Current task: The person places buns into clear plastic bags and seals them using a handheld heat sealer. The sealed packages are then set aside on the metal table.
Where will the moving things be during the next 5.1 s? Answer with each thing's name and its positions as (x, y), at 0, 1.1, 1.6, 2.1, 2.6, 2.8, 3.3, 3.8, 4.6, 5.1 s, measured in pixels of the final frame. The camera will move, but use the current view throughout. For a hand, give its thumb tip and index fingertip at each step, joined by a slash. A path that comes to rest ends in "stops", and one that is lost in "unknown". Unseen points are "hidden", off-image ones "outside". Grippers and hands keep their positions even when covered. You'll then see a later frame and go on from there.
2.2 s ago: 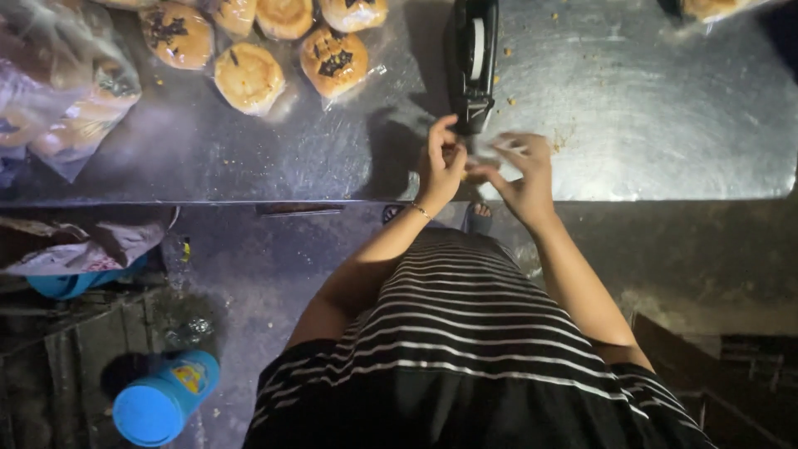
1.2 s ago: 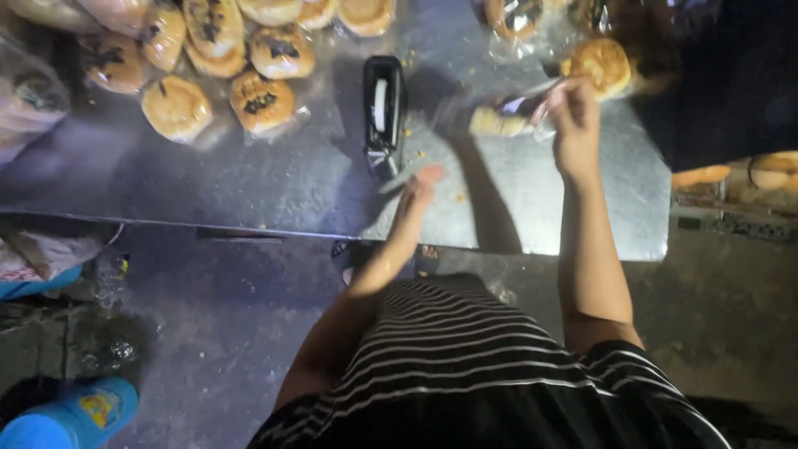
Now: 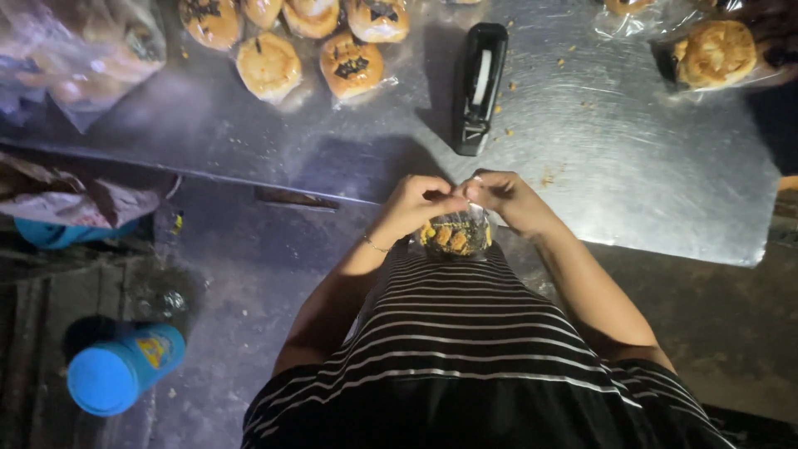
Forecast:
bagged bun with dark sprinkles and orange strips: (454, 234) (444, 209) (440, 209) (461, 192) (522, 207) (503, 156) (405, 69) (393, 118) stops
bagged bun with dark sprinkles and orange strips: hidden hidden hidden hidden hidden hidden (577, 118) (448, 214) (430, 219) (455, 211)
left hand: (470, 202)/(455, 205) (450, 173)/(441, 180) (446, 172)/(438, 182) (456, 165)/(451, 174) (537, 182)/(532, 189) (521, 132)/(516, 136) (547, 173)/(528, 148) (439, 173)/(444, 171) (424, 211)/(420, 210) (451, 193)/(446, 190)
right hand: (459, 193)/(455, 193) (467, 170)/(469, 185) (445, 162)/(466, 164) (488, 149)/(488, 146) (541, 172)/(545, 167) (544, 184)/(566, 145) (639, 104)/(647, 103) (460, 185)/(462, 181) (427, 197)/(440, 173) (461, 195)/(461, 196)

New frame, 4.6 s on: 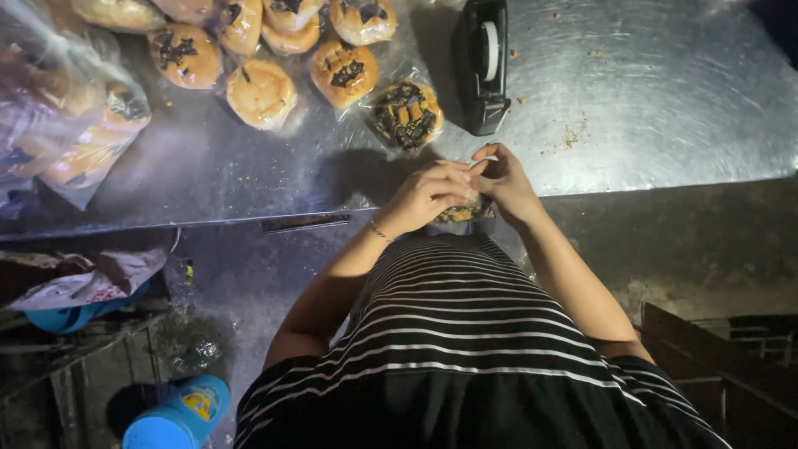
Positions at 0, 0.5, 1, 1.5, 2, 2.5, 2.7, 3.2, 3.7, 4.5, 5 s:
bagged bun with dark sprinkles and orange strips: (461, 206) (485, 192) (489, 175) (519, 162) (428, 26) (417, 20) stops
bagged bun with chocolate topping: hidden hidden hidden hidden hidden outside (493, 171) (449, 222) (451, 202) (485, 166) (493, 166)
left hand: (473, 201)/(468, 200) (493, 176)/(487, 173) (491, 148)/(479, 158) (539, 140)/(534, 158) (550, 45)/(524, 35) (495, 142)/(499, 132) (483, 132)/(484, 135) (460, 170)/(470, 163) (451, 180)/(450, 177) (496, 146)/(486, 152) (488, 147)/(478, 149)
right hand: (466, 185)/(473, 157) (500, 175)/(500, 175) (483, 92)/(488, 96) (542, 135)/(543, 121) outside outside (539, 110)/(541, 93) (457, 197)/(459, 190) (474, 174)/(460, 160) (498, 136)/(500, 143) (509, 117)/(508, 117)

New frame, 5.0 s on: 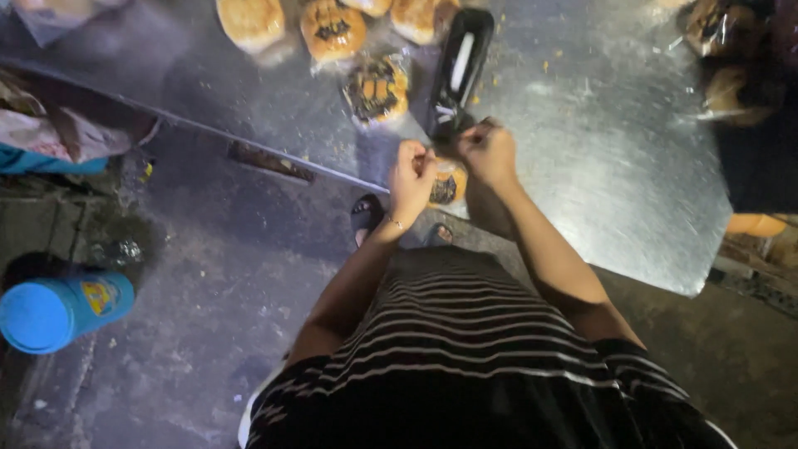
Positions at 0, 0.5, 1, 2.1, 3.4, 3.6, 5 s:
bagged bun with chocolate topping: (445, 185) (478, 184) outside outside outside outside hidden
bagged golden bun with dark sprinkles: (737, 95) (737, 95) (717, 80) (356, 197) (406, 203) (417, 196) outside
bagged pale bun with dark stripe topping: hidden hidden hidden (654, 79) (654, 79) (654, 79) (624, 142)
left hand: (430, 155)/(420, 153) (491, 150)/(491, 145) (483, 152)/(505, 131) (381, 153)/(388, 134) (418, 169)/(405, 169) (422, 158)/(408, 161) (534, 181)/(545, 130)
right hand: (462, 138)/(462, 138) (500, 182)/(504, 170) (703, 105)/(699, 96) (371, 178)/(377, 181) (420, 168)/(422, 168) (444, 120)/(472, 102) (589, 122)/(594, 141)

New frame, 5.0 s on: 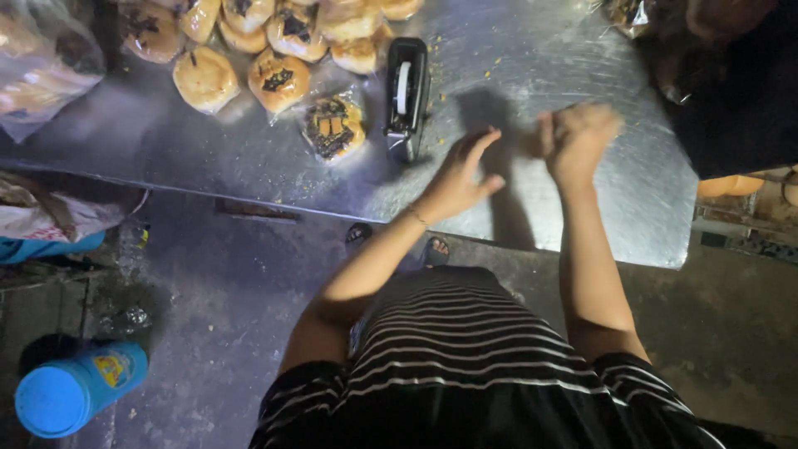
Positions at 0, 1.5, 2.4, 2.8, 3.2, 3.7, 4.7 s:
bagged pale bun with dark stripe topping: (576, 130) (346, 200) (401, 197) (420, 196) (447, 193) (325, 1) (325, 1)
bagged browned bun with dark sprinkles: hidden hidden hidden hidden hidden (641, 74) (413, 199)
left hand: (499, 181)/(498, 132) (354, 182)/(354, 178) (384, 168)/(381, 177) (400, 171)/(398, 175) (463, 158)/(456, 164) (472, 187)/(480, 168) (416, 171)/(417, 157)
right hand: (544, 115)/(552, 132) (351, 182)/(372, 162) (399, 119)/(407, 123) (421, 175)/(420, 172) (442, 218)/(458, 179) (627, 101)/(669, 71) (447, 181)/(457, 186)

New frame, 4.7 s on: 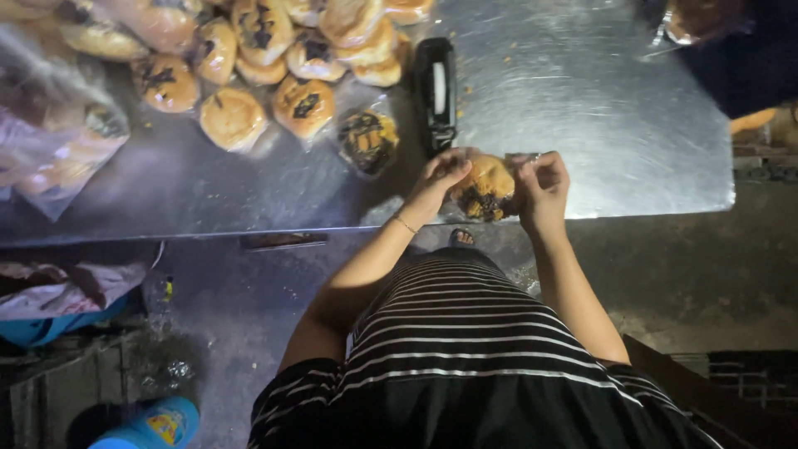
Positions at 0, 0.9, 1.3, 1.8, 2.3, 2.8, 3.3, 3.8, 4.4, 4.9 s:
bagged browned bun with dark sprinkles: (484, 188) (410, 219) (440, 227) (467, 214) (470, 190) (437, 195) (430, 193) (354, 83) (348, 91) (348, 91)
bagged orange bun with dark sprinkles: hidden hidden hidden (692, 6) (692, 6) (692, 6) (692, 6) (622, 72) (545, 144) (515, 222)
left hand: (483, 160)/(473, 147) (414, 186)/(413, 186) (444, 196)/(441, 195) (481, 192)/(481, 187) (481, 177)/(464, 174) (422, 172)/(419, 176) (434, 186)/(431, 190) (361, 106)/(349, 92) (540, 152)/(505, 97) (509, 170)/(512, 165)
right hand: (522, 162)/(530, 166) (415, 212)/(423, 219) (455, 185)/(447, 182) (485, 191)/(499, 187) (479, 166)/(488, 177) (425, 133)/(431, 136) (434, 183)/(428, 163) (567, 93)/(598, 66) (608, 121)/(600, 110) (534, 195)/(527, 195)

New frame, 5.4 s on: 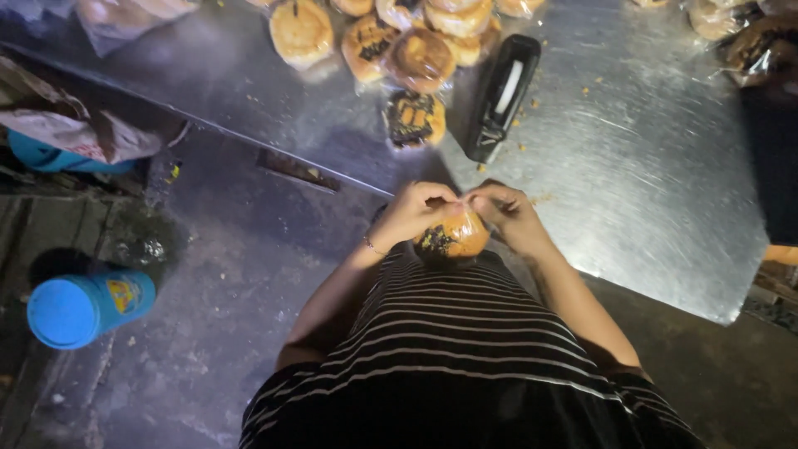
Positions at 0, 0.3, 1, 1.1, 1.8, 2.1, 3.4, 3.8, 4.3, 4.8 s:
bagged orange bun with dark sprinkles: (453, 232) (427, 215) (442, 192) (449, 186) (488, 184) (541, 188) hidden hidden hidden hidden
bagged bun with chocolate and orange topping: (766, 50) (766, 50) hidden hidden hidden hidden (467, 181) (395, 191) (412, 194) (475, 212)
left hand: (465, 210)/(460, 205) (436, 195)/(440, 198) (454, 179)/(444, 176) (460, 166)/(453, 161) (498, 157)/(493, 159) (552, 169)/(552, 166) (473, 161)/(472, 155) (432, 182)/(430, 177) (435, 183)/(432, 180) (489, 192)/(493, 189)
right hand: (469, 199)/(465, 195) (441, 186)/(461, 167) (462, 171)/(457, 173) (468, 158)/(474, 177) (504, 169)/(507, 160) (546, 187)/(555, 175) (502, 178)/(486, 126) (422, 200)/(414, 198) (456, 177)/(455, 171) (487, 196)/(501, 171)

